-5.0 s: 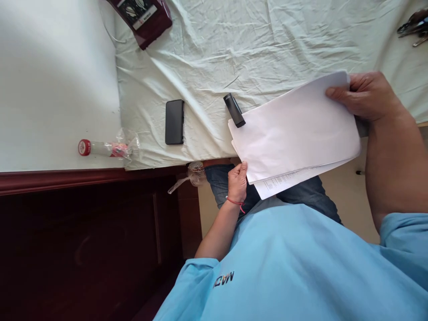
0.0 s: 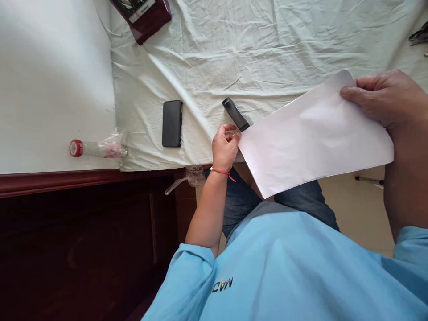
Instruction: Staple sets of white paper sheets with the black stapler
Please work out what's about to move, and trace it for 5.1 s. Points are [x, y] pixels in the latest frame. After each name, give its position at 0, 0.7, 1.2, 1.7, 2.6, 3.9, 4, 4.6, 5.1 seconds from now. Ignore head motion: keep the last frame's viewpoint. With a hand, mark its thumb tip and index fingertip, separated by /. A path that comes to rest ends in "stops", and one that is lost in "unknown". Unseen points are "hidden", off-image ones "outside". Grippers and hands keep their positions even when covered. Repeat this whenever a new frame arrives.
stack of white paper sheets: [316, 138] [316, 136] [317, 137] [314, 137] [310, 141] [289, 119] [290, 119] [287, 106] [289, 104]
black stapler: [235, 114] [235, 114] [236, 112] [234, 111] [222, 88] stops
left hand: [239, 132]/[237, 130] [236, 128]/[232, 123] [238, 130]/[243, 119] [239, 135]/[244, 118] [230, 119]/[217, 96] [241, 149]/[233, 146] [238, 145]/[230, 148] [238, 144]/[234, 143] [238, 147]/[234, 144]
right hand: [338, 94]/[339, 104] [346, 92]/[346, 97] [346, 95]/[343, 98] [337, 103]/[337, 100] [339, 104]/[336, 103] [334, 83]/[334, 86] [335, 81]/[333, 85] [338, 77]/[333, 78] [347, 73]/[337, 77]

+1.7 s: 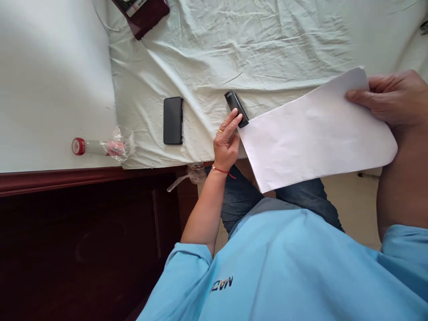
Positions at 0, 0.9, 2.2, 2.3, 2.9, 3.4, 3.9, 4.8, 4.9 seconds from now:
stack of white paper sheets: [318, 134] [314, 138] [292, 116] [294, 116] [291, 103] [293, 101] [292, 103] [288, 118] [289, 120]
black stapler: [236, 108] [224, 85] stops
left hand: [241, 133]/[246, 116] [233, 116]/[219, 93] [243, 147]/[235, 143] [240, 143]/[233, 146] [240, 142]/[237, 141] [241, 145]/[236, 142] [234, 140]/[234, 149] [233, 134]/[234, 141] [238, 139]/[236, 135]
right hand: [342, 99]/[342, 96] [345, 100]/[342, 99] [341, 77]/[340, 81] [341, 76]/[338, 80] [345, 72]/[339, 73] [354, 67]/[343, 71] [348, 70]/[342, 74] [332, 85]/[332, 77] [334, 86]/[333, 72]

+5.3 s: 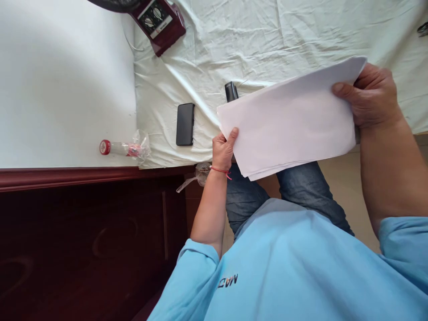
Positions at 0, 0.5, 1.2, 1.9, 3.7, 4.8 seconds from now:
stack of white paper sheets: [291, 120] [292, 76] [283, 92] [282, 83] [301, 124] [311, 128]
left hand: [236, 127]/[237, 127] [212, 105]/[212, 98] [237, 128]/[232, 126] [230, 121]/[231, 115] [234, 115]/[232, 119] [223, 125]/[220, 112]
right hand: [331, 95]/[332, 75] [358, 40]/[350, 27] [324, 82]/[329, 66] [336, 54]/[328, 54] [325, 87]/[326, 92] [339, 86]/[340, 91]

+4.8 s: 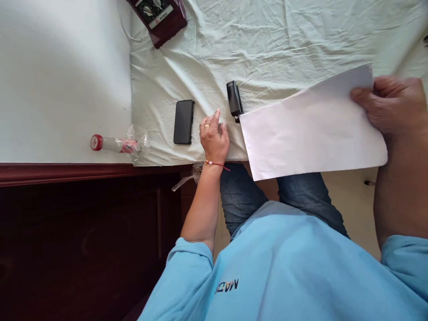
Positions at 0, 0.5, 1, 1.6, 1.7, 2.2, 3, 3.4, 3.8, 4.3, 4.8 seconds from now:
stack of white paper sheets: [314, 131] [316, 139] [319, 146] [294, 104] [291, 99] [284, 102] [281, 100] [282, 98] [285, 91] [285, 93] [284, 96]
left hand: [224, 124]/[221, 111] [232, 154]/[225, 141] [231, 157]/[226, 145] [228, 138]/[229, 128] [227, 131]/[228, 139] [234, 138]/[226, 137] [232, 137]/[226, 147] [226, 133]/[221, 151] [230, 136]/[227, 150] [227, 133]/[223, 147] [226, 132]/[220, 148]

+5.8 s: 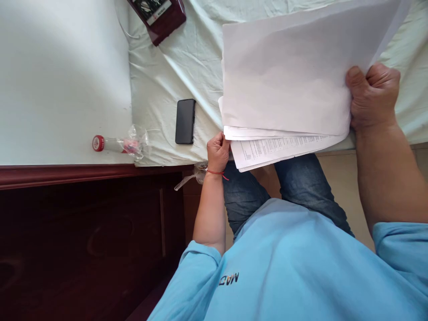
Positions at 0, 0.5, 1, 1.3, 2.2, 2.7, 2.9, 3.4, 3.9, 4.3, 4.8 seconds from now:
stack of white paper sheets: [293, 80] [289, 101] [287, 100] [277, 56] [283, 93] [291, 77] [291, 95] [288, 99] [303, 134] [310, 131] [312, 131]
right hand: [347, 74]/[343, 80] [334, 94]/[333, 83] [331, 97]/[329, 76] [366, 61]/[359, 17] [323, 92]/[325, 84] [356, 71]/[361, 57] unknown

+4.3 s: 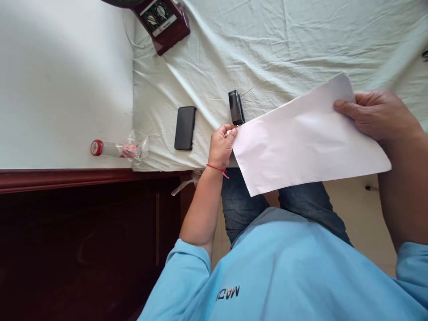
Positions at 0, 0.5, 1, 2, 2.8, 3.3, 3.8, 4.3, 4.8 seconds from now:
stack of white paper sheets: [308, 141] [310, 141] [313, 136] [316, 141] [314, 142] [314, 142] [314, 142] [315, 144] [302, 123]
black stapler: [236, 107] [236, 107] [236, 107] [236, 107] [236, 107] [236, 107] [236, 107] [210, 109] [208, 120]
black smartphone: [185, 128] [185, 128] [185, 128] [185, 124] [183, 127] [174, 131] stops
left hand: [239, 125]/[235, 128] [238, 125]/[229, 122] [235, 131]/[240, 117] [194, 130]/[170, 121] [190, 132]/[163, 122] [202, 141]/[188, 126] [249, 114]/[227, 92] [218, 115]/[215, 103] [218, 143]/[216, 134]
right hand: [331, 106]/[328, 110] [333, 108]/[331, 111] [337, 107]/[336, 109] [343, 106]/[341, 111] [343, 108]/[340, 115] [343, 107]/[343, 116] [342, 109]/[342, 117] [342, 110]/[339, 116] [335, 87]/[328, 90]

